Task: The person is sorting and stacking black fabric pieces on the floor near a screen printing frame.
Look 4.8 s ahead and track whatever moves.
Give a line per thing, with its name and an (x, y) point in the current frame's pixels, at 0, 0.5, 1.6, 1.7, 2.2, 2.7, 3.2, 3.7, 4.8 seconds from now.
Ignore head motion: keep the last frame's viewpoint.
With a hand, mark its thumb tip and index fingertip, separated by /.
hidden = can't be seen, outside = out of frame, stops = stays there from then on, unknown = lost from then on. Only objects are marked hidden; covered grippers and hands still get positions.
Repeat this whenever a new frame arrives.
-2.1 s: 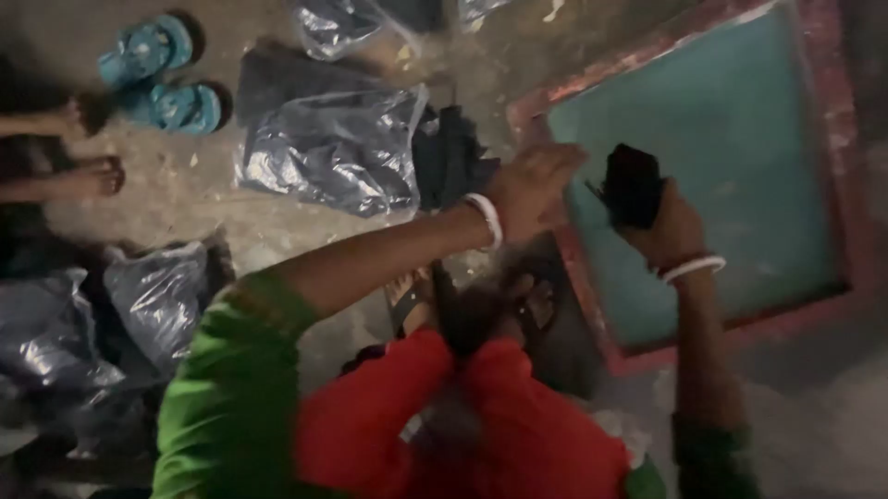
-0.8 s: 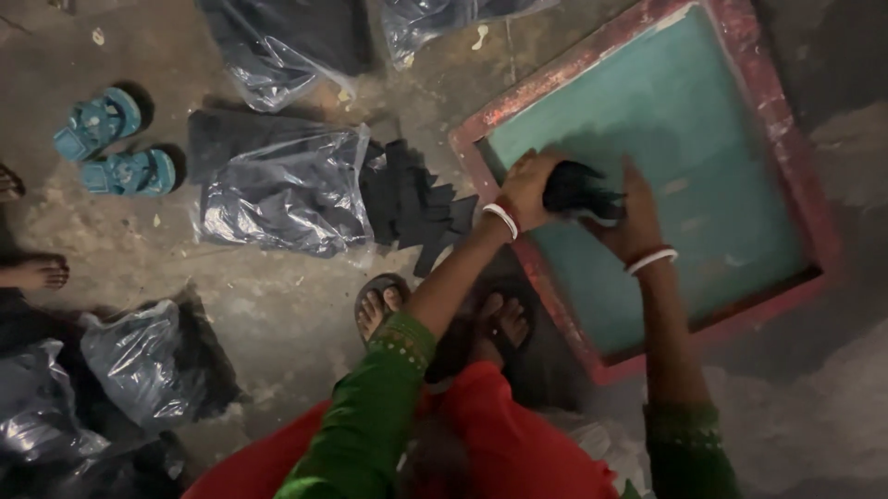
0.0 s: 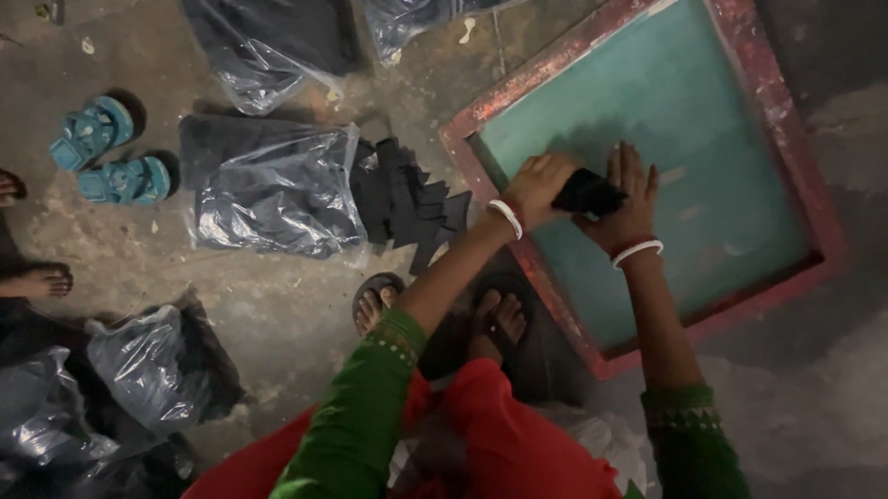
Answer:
thick stack of black fabric pieces: (588, 194) (577, 196) (562, 191) (565, 194) (564, 210) (574, 217) (579, 219) (589, 188) (592, 208)
left hand: (567, 215)/(577, 166) (584, 240)/(569, 140) (583, 216)/(553, 149) (584, 222)/(555, 147) (561, 246)/(551, 153) (579, 224)/(580, 175) (586, 247)/(587, 170) (603, 170)/(597, 156) (579, 184)/(581, 194)
right hand: (573, 219)/(612, 150) (566, 227)/(576, 160) (557, 207)/(576, 177) (553, 215)/(568, 188) (556, 237)/(585, 189) (567, 218)/(590, 179) (588, 213)/(602, 187) (595, 220)/(626, 160) (577, 222)/(600, 194)

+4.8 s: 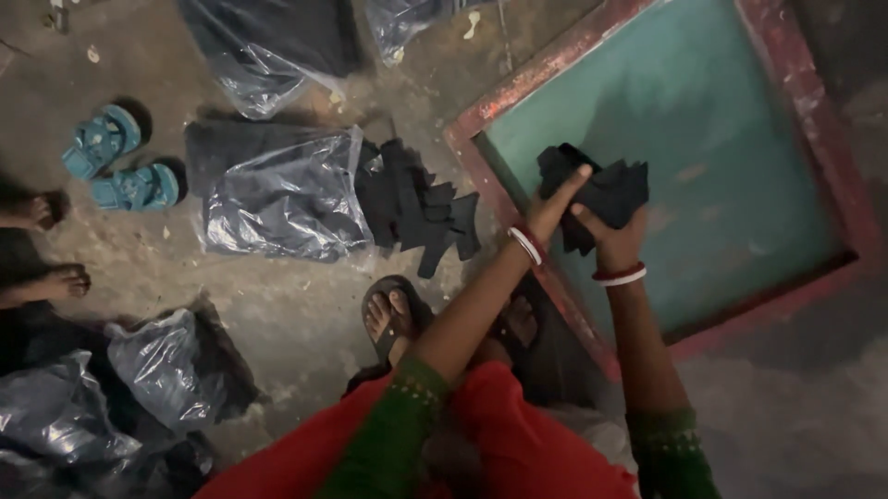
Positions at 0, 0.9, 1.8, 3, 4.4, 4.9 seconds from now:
left hand: (579, 166)/(585, 177) (552, 207)/(571, 128) (573, 204)/(594, 146) (583, 214)/(610, 150) (588, 239)/(598, 144) (588, 213)/(612, 145)
right hand: (577, 206)/(602, 176) (571, 214)/(605, 159) (576, 227)/(627, 167) (670, 251)/(669, 244) (614, 232)/(622, 222) (586, 224)/(652, 160)

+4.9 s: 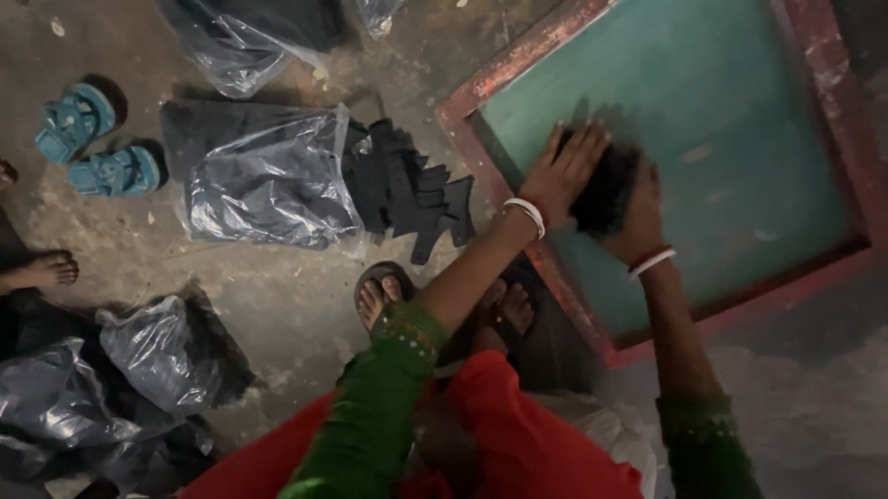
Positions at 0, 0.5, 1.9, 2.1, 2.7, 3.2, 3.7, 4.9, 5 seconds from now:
thick stack of black fabric pieces: (604, 187) (594, 189) (594, 187) (591, 187) (597, 190) (601, 187) (596, 195) (549, 129) (537, 120)
left hand: (581, 206)/(605, 136) (570, 195)/(595, 141) (574, 222)/(601, 140) (569, 207)/(607, 137) (573, 182)/(610, 138) (590, 209)/(593, 139) (564, 207)/(600, 156) (542, 162)/(531, 104) (532, 144)/(506, 88)
right hand: (579, 217)/(647, 150) (567, 228)/(634, 148) (629, 221)/(625, 210) (626, 222)/(621, 212) (626, 230)/(614, 216) (606, 198)/(639, 154) (588, 215)/(621, 170) (553, 160)/(565, 92) (545, 148)/(545, 79)

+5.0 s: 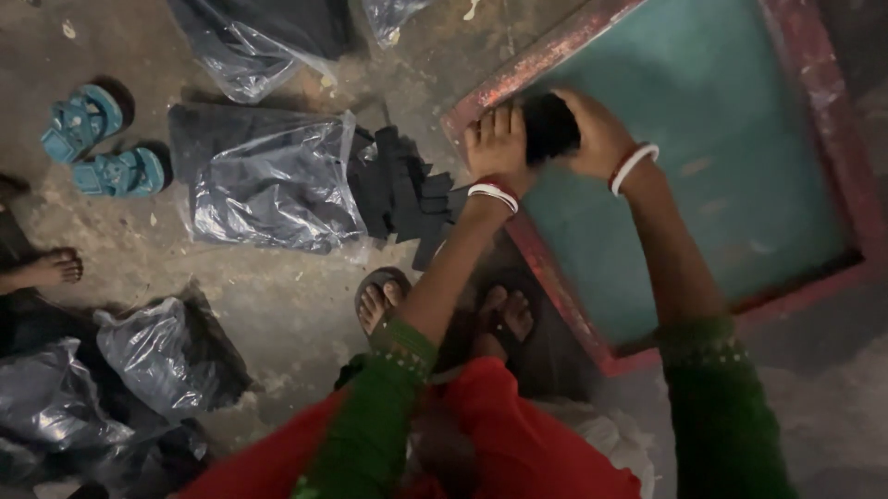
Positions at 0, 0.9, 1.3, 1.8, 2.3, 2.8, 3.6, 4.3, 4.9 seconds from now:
thick stack of black fabric pieces: (547, 128) (545, 128) (563, 125) (560, 119) (565, 121) (560, 105) (611, 102) (631, 107) (518, 139)
left hand: (541, 151)/(518, 96) (530, 167)/(514, 111) (539, 173)/(524, 112) (540, 158)/(517, 101) (556, 159)/(534, 93) (535, 132)/(516, 86) (582, 147)/(592, 57) (634, 152)/(612, 53) (527, 177)/(486, 108)
right hand: (554, 155)/(556, 87) (577, 159)/(565, 74) (593, 162)/(608, 71) (586, 139)/(585, 83) (585, 142)/(590, 62) (541, 145)/(521, 84) (619, 135)/(622, 68) (631, 133)/(647, 75) (530, 151)/(518, 102)

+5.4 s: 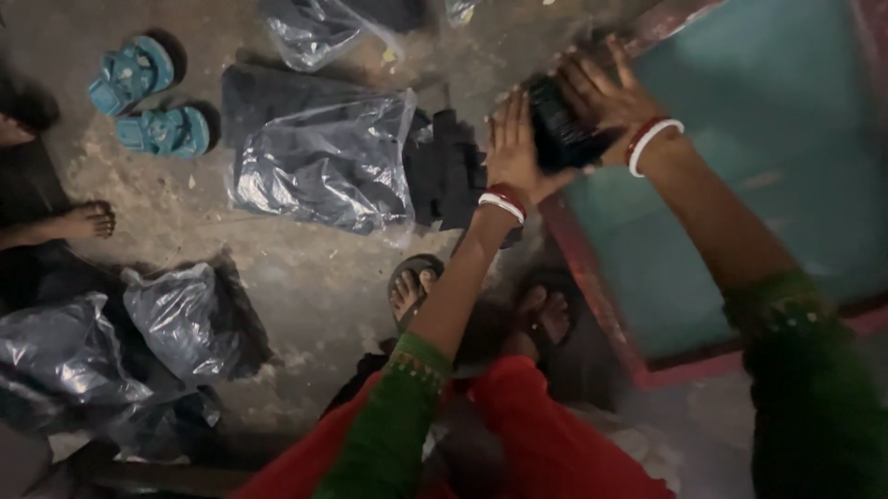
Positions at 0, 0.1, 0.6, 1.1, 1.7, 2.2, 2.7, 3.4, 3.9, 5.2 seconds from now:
thick stack of black fabric pieces: (563, 125) (562, 126) (577, 130) (579, 129) (583, 121) (577, 125) stops
small bunch of black fabric pieces: (457, 177) (457, 177) (457, 177) (457, 177) (457, 177) (457, 177) (457, 177) (457, 177) (457, 177) (463, 204)
left hand: (583, 175)/(526, 90) (579, 169)/(522, 93) (580, 180)/(527, 91) (581, 186)/(523, 95) (582, 170)/(528, 116) (580, 207)/(559, 165) (592, 207)/(564, 166) (587, 206)/(558, 160) (464, 222)/(437, 180) (456, 182)/(433, 164)
right hand: (571, 140)/(554, 76) (563, 172)/(553, 84) (592, 184)/(596, 73) (609, 171)/(614, 66) (597, 159)/(619, 79) (589, 163)/(622, 103) (579, 178)/(615, 105) (566, 179)/(612, 98) (516, 246)/(514, 234) (516, 185)/(514, 165)

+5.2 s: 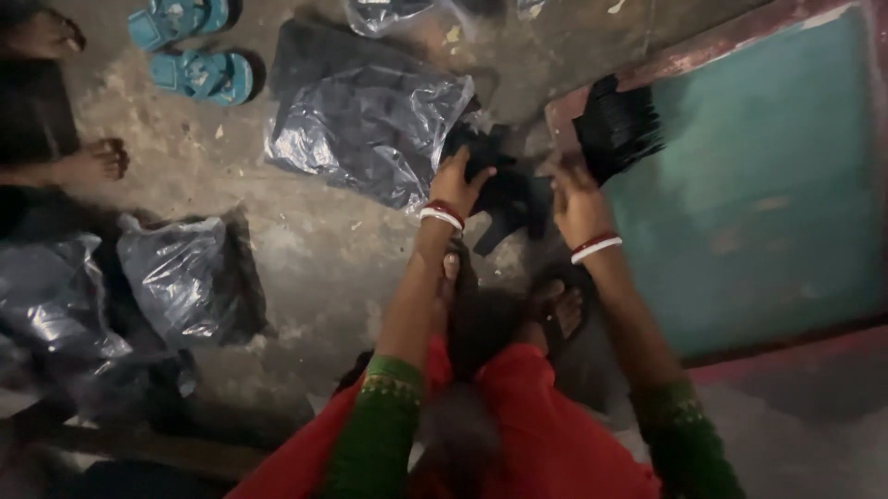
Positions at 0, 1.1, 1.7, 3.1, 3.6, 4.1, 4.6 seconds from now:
small bunch of black fabric pieces: (502, 191) (495, 203) (588, 234) (664, 218) (650, 213) (637, 166) (640, 162)
left hand: (493, 169)/(470, 149) (455, 140)/(465, 137) (579, 210)/(579, 208) (686, 252)/(659, 183) (622, 229)/(631, 200) (618, 208)/(612, 175) (620, 218)/(597, 172)
right hand: (557, 178)/(557, 158) (515, 243)/(523, 222) (603, 263)/(625, 243) (646, 236)/(663, 211) (666, 224)/(669, 204) (653, 185)/(658, 171) (648, 178)/(672, 142)

